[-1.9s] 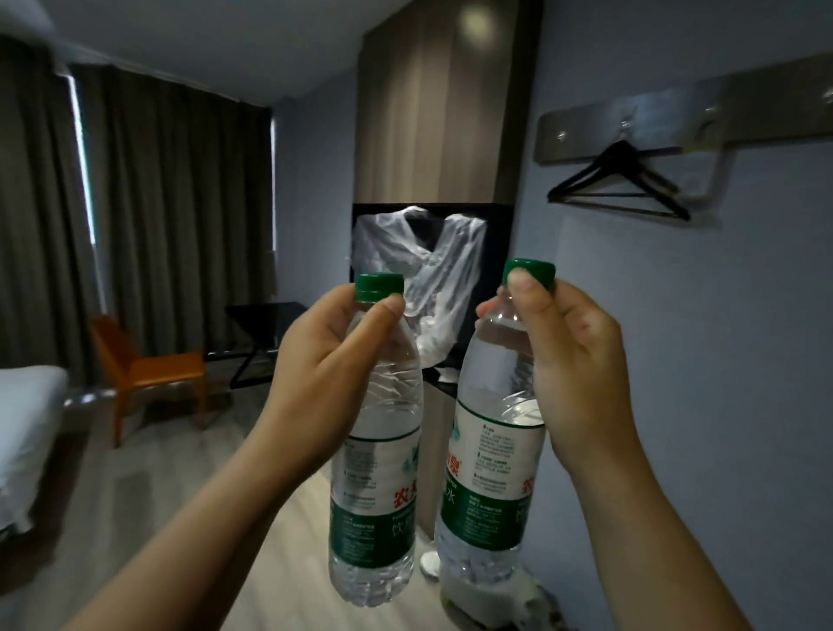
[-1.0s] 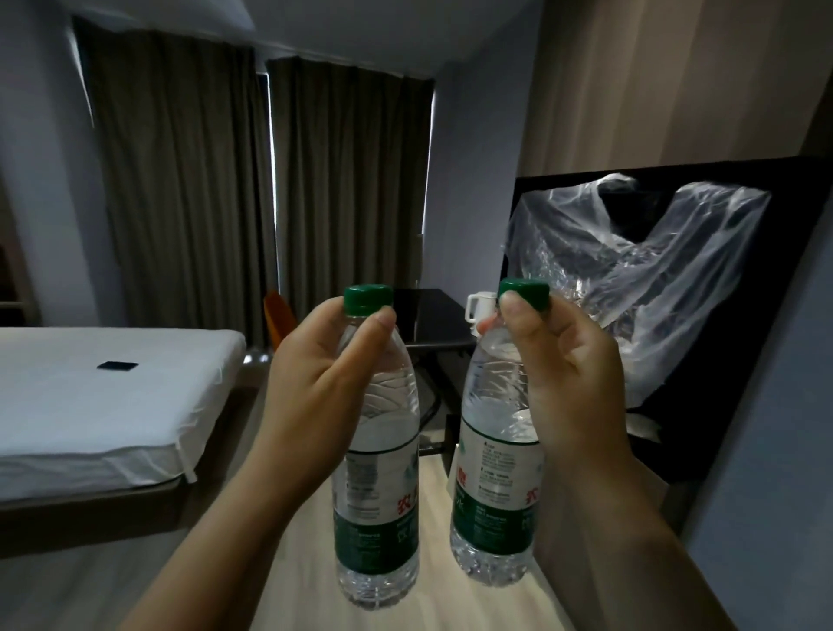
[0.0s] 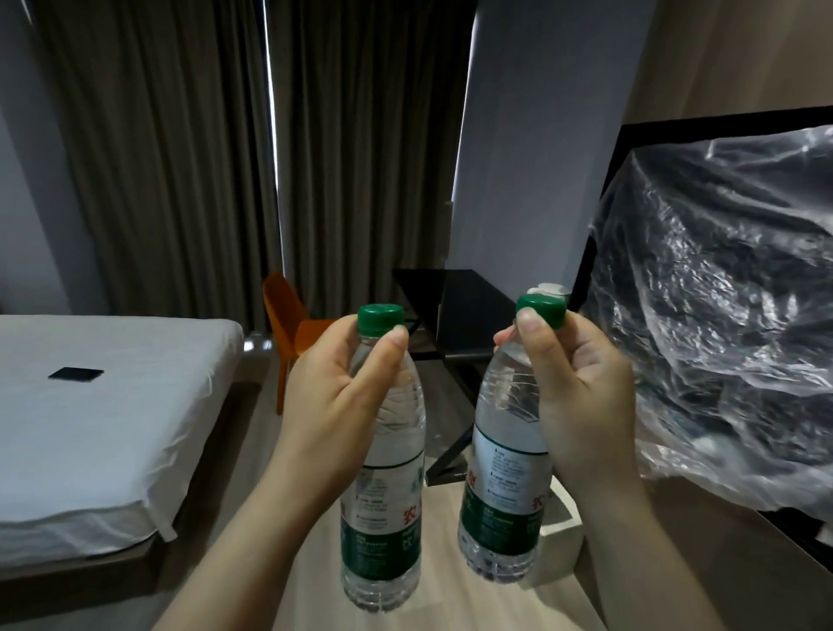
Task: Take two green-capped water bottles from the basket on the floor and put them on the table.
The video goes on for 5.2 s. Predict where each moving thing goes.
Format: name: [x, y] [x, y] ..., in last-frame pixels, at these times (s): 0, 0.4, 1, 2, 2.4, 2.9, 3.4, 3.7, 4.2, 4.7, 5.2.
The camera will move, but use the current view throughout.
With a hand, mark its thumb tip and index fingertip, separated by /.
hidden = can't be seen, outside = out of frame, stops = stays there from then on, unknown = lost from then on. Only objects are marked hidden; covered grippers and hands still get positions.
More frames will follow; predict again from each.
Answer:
green-capped water bottle: [384, 462] [384, 312] [361, 250] [382, 224] [385, 225] [390, 226] [410, 237] [416, 246] [426, 254] stops
green-capped water bottle: [512, 445] [450, 308] [403, 256] [408, 232] [408, 232] [407, 231] [426, 238] [433, 246] [437, 255] stops
left hand: [396, 330]/[407, 344] [389, 250]/[393, 265] [366, 214]/[369, 226] [387, 209]/[389, 212] [391, 213]/[393, 216] [396, 217]/[397, 221] [415, 233]/[414, 233] [420, 244]/[419, 242] [428, 252]/[429, 251] stops
right hand: [526, 315]/[507, 333] [458, 244]/[448, 254] [408, 217]/[404, 225] [413, 209]/[411, 215] [413, 213]/[412, 217] [412, 220]/[413, 221] [427, 231]/[429, 231] [433, 242]/[434, 240] [438, 252]/[439, 251] stops

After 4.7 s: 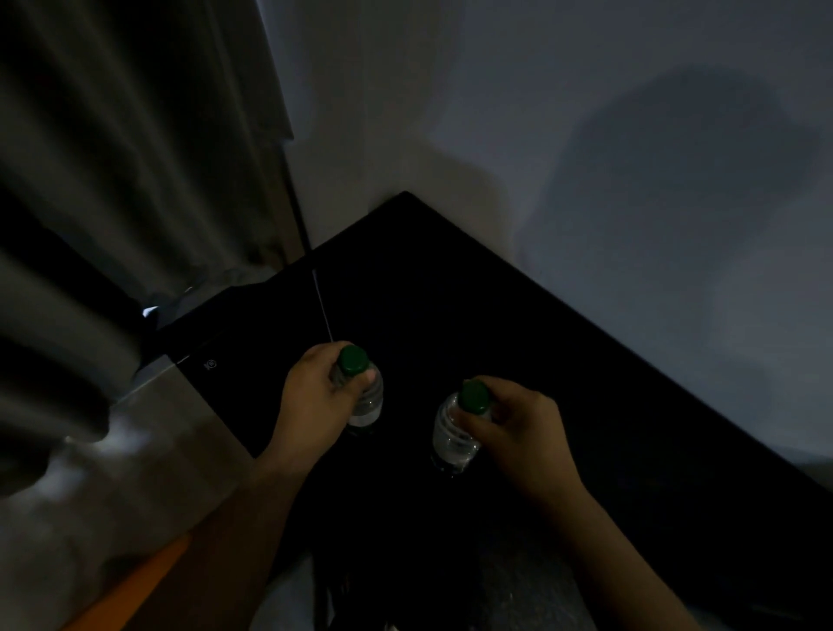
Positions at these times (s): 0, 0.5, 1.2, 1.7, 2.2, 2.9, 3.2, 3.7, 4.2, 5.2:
green-capped water bottle: [459, 429] [422, 386] [438, 386] [438, 386] [438, 386] hidden hidden hidden hidden hidden
left hand: [367, 368]/[366, 359] [364, 371]/[362, 356] [388, 369]/[380, 325] [469, 403]/[472, 364] outside/[785, 591] unknown
right hand: [455, 410]/[461, 407] [420, 369]/[430, 374] [458, 405]/[468, 366] [514, 485]/[517, 447] outside unknown

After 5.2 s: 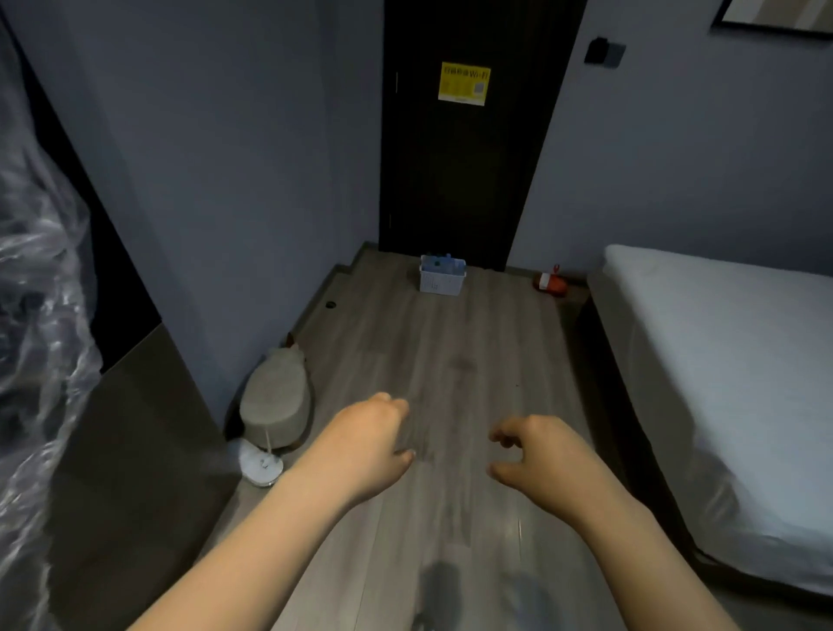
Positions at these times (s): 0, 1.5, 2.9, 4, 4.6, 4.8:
left hand: [416, 442]/[405, 414] [463, 191]/[457, 188] [446, 150]/[443, 151] [450, 178]/[442, 178] [438, 234]/[432, 235] [436, 248]/[431, 247]
right hand: [487, 465]/[485, 430] [487, 206]/[487, 201] [463, 159]/[461, 158] [463, 177]/[459, 177] [449, 229]/[445, 228] [445, 241]/[443, 241]

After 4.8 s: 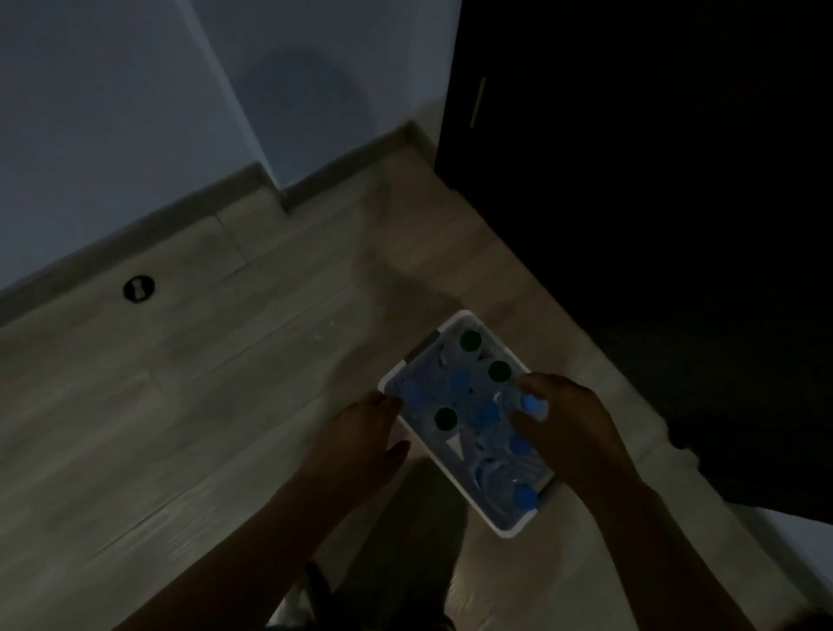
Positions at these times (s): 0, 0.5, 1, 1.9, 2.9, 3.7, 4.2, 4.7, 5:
left hand: [411, 440]/[413, 397] [452, 421]/[455, 380] [454, 431]/[453, 408] [460, 427]/[462, 403] unknown
right hand: [507, 411]/[512, 390] [491, 374]/[497, 354] [489, 379]/[495, 364] [509, 373]/[522, 353] unknown

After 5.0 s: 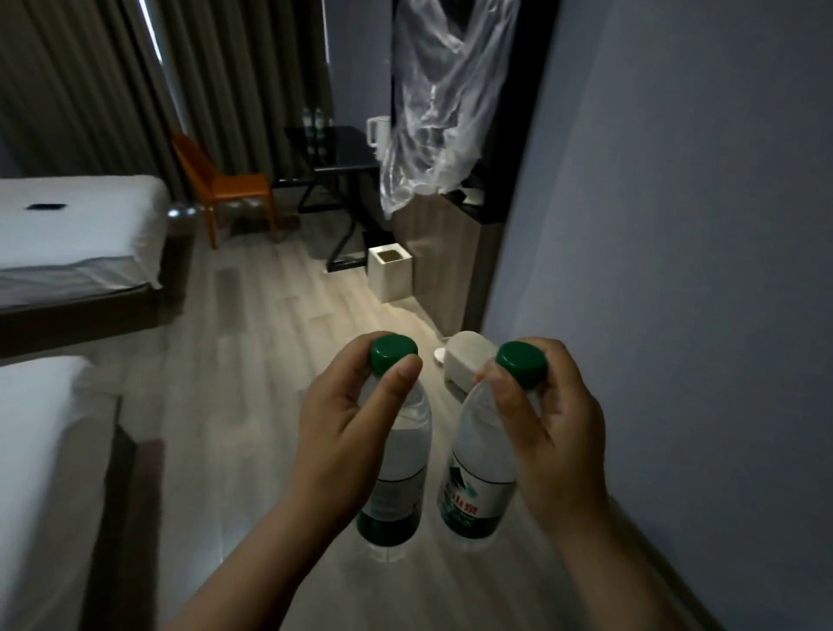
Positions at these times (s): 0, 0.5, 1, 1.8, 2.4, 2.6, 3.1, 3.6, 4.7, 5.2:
green-capped water bottle: [394, 453] [307, 461] [249, 447] [132, 238] [211, 133] [210, 117] [222, 92] [249, 73] [268, 74] [275, 75]
green-capped water bottle: [484, 451] [410, 420] [357, 393] [214, 238] [258, 139] [251, 121] [254, 98] [275, 77] [286, 76] [293, 79]
left hand: [413, 357]/[425, 363] [307, 369]/[324, 370] [242, 371]/[266, 373] [129, 176]/[160, 194] [205, 92]/[216, 107] [207, 80]/[215, 90] [222, 64]/[227, 72] [246, 47]/[250, 53] [268, 56]/[270, 60] [275, 61]/[277, 65]
right hand: [496, 368]/[496, 368] [413, 338]/[420, 339] [358, 320]/[365, 319] [215, 185]/[227, 193] [252, 105]/[259, 114] [246, 90]/[254, 97] [252, 71]/[257, 78] [270, 54]/[272, 59] [284, 60]/[287, 65] [292, 66]/[294, 71]

